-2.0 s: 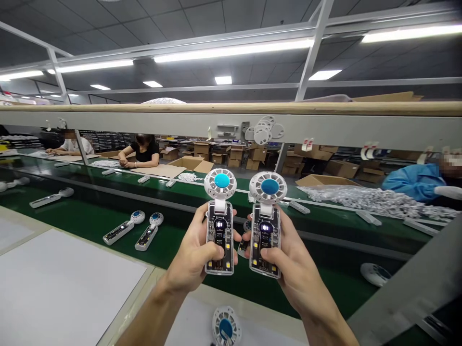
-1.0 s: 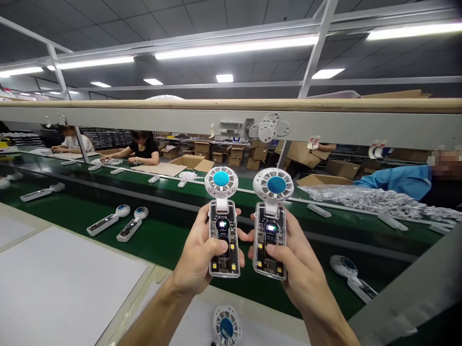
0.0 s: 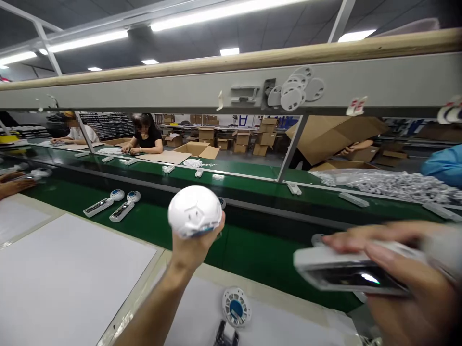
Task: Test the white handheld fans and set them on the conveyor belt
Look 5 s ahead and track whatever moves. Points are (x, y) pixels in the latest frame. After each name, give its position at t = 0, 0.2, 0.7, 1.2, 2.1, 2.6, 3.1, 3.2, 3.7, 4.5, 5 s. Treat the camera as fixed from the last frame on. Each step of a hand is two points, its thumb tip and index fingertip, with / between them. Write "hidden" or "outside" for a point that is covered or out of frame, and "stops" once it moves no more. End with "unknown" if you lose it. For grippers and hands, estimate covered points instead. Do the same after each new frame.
white handheld fan: (196, 216) (239, 219) (230, 231) (103, 204) stops
white handheld fan: hidden (296, 221) (133, 213) stops
white handheld fan: (262, 227) (262, 227) (262, 227) (200, 209) hidden hidden hidden hidden hidden hidden hidden
white handheld fan: (444, 278) (444, 278) (444, 278) (328, 258) hidden hidden hidden hidden hidden hidden (306, 230)
left hand: (224, 212)/(211, 209) (241, 219)/(232, 208) (223, 223)/(216, 220) (194, 210)/(191, 209) (252, 220)/(243, 189) (259, 227)/(244, 183) (264, 231)/(245, 184) (267, 239)/(246, 186) (258, 224)/(244, 187) (260, 226)/(250, 189) (235, 207)/(223, 206)
right hand: (363, 235)/(349, 227) (268, 222)/(275, 214) (272, 228)/(278, 228) (289, 242)/(295, 239) (293, 224)/(293, 191) (303, 230)/(307, 190) (308, 233)/(311, 192) (309, 236)/(313, 192) (320, 229)/(324, 192) (319, 229)/(323, 191) unknown

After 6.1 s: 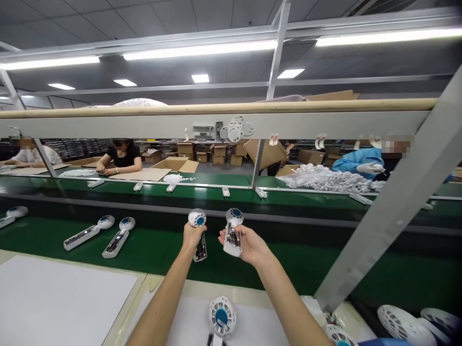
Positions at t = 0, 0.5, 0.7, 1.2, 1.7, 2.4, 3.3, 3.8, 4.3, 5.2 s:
white handheld fan: (199, 234) (191, 233) (133, 229) stops
white handheld fan: (233, 233) (249, 227) (253, 228) (235, 239) (182, 243) stops
white handheld fan: (220, 323) (220, 323) (220, 323) (220, 323) (220, 323) (220, 323) (237, 260) (251, 255) (268, 249) (252, 278)
left hand: (203, 220)/(202, 224) (194, 223)/(187, 217) (197, 215)/(194, 208) (199, 211)/(200, 205) (195, 207)/(194, 205) (221, 264)/(219, 265) (240, 244)/(231, 217) (154, 229)/(158, 240) (211, 228)/(210, 236) (236, 234)/(232, 211)
right hand: (233, 228)/(228, 225) (243, 218)/(229, 229) (244, 219)/(233, 230) (234, 232)/(238, 240) (239, 249)/(242, 248) (237, 248)/(239, 238) (221, 250)/(216, 235) unknown

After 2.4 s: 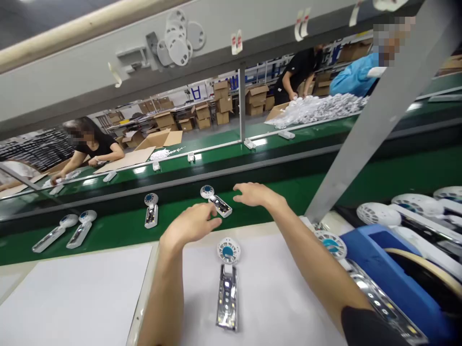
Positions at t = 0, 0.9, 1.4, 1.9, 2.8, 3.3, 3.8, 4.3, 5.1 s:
white handheld fan: (228, 284) (225, 208) (236, 199) (250, 188) (236, 219) (192, 213) (192, 210) (193, 212) (191, 213)
left hand: (219, 216)/(218, 218) (228, 194)/(213, 171) (113, 204)/(124, 214) (187, 186)/(190, 194) (215, 183)/(211, 164) (159, 176)/(160, 162) (159, 179)/(159, 161) (160, 177)/(159, 161) (153, 177)/(156, 165)
right hand: (234, 199)/(235, 190) (212, 204)/(204, 193) unknown

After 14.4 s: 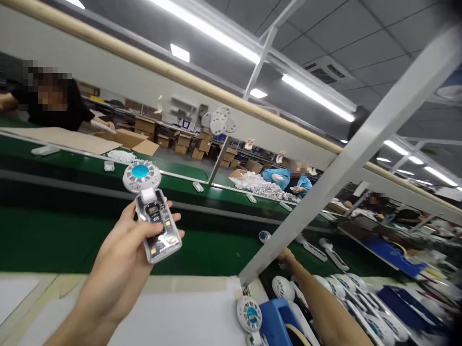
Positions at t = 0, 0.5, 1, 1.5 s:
white handheld fan: (152, 211) (182, 200) (170, 207) (175, 216)
white handheld fan: hidden (338, 255) (268, 216) (216, 215)
left hand: (165, 218)/(161, 196) (175, 246)/(168, 199) (189, 287)/(171, 206) (181, 237)/(171, 194)

